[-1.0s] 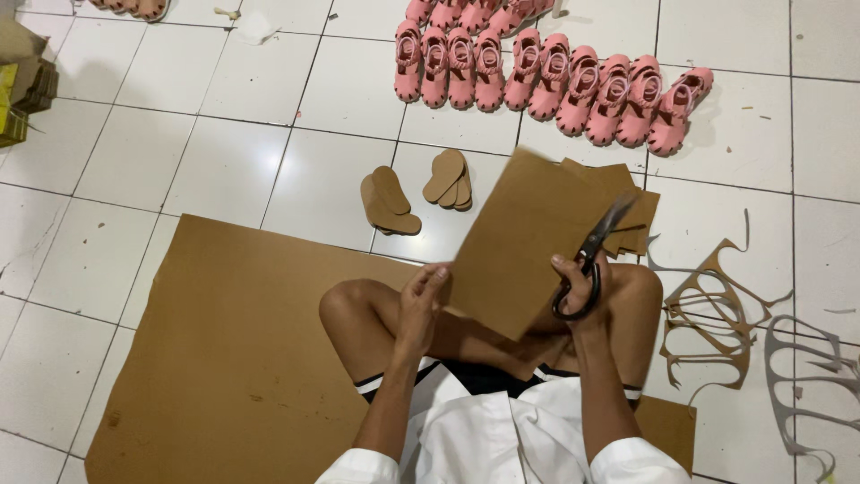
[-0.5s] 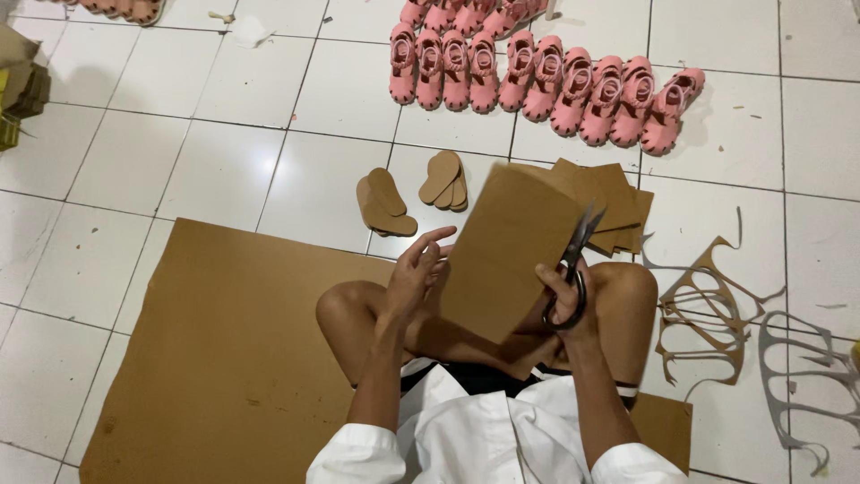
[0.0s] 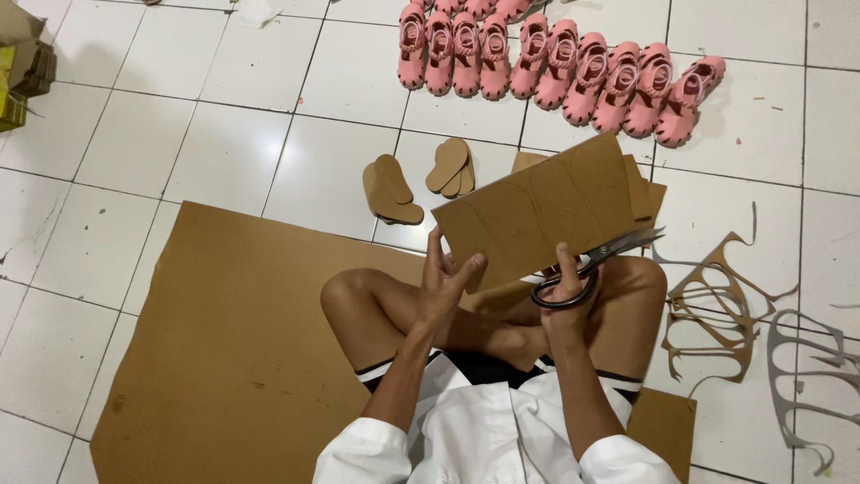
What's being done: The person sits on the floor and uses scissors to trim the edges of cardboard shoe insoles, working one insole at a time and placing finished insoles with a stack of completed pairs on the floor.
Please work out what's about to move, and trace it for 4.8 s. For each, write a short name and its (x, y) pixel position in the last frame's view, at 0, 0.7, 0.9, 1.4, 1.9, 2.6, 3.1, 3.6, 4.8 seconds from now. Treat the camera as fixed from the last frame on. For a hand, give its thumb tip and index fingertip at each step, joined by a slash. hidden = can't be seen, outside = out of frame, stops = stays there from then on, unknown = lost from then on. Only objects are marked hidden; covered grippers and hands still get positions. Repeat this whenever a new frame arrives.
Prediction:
black-handled scissors: (586, 263) (494, 284) (493, 283) (496, 289) (517, 308) (529, 313) (529, 309) (522, 296) (517, 299)
cardboard sheet with gray backing: (535, 212) (491, 184) (491, 187) (497, 205) (527, 237) (547, 234) (550, 243) (563, 252) hidden
left hand: (480, 259)/(456, 223) (439, 222)/(420, 193) (440, 226)/(424, 196) (445, 236)/(432, 207) (473, 256)/(466, 240) (481, 242)/(476, 225) (486, 253)/(481, 232) (491, 266)/(487, 248) (491, 293)/(490, 274)
right hand: (564, 245)/(579, 243) (477, 286)/(478, 276) (478, 288)/(486, 284) (480, 293)/(483, 296) (500, 308)/(500, 302) (511, 310)/(517, 305) (516, 308)/(513, 301) (508, 297)/(498, 287) (512, 291)/(497, 315)

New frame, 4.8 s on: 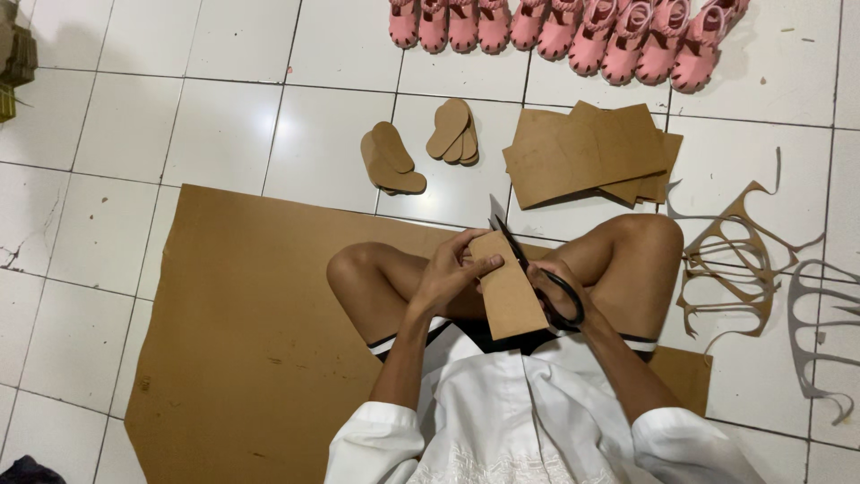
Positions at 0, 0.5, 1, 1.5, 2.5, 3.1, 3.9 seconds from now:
black-handled scissors: (527, 263) (520, 255) (540, 236) (523, 245) (517, 263) stops
small brown cardboard insole piece: (508, 285) (505, 276) (441, 209) (447, 211) (446, 178) stops
left hand: (500, 260)/(498, 240) (497, 247)/(497, 226) (451, 214)/(446, 196) (453, 215)/(448, 198) (462, 211)/(444, 177) (461, 209)/(443, 174) (462, 208)/(449, 180)
right hand: (521, 256)/(506, 282) (515, 245)/(501, 271) (533, 207)/(511, 219) (491, 240)/(491, 231) (501, 269)/(498, 239) (499, 265)/(498, 251) (501, 264)/(496, 258)

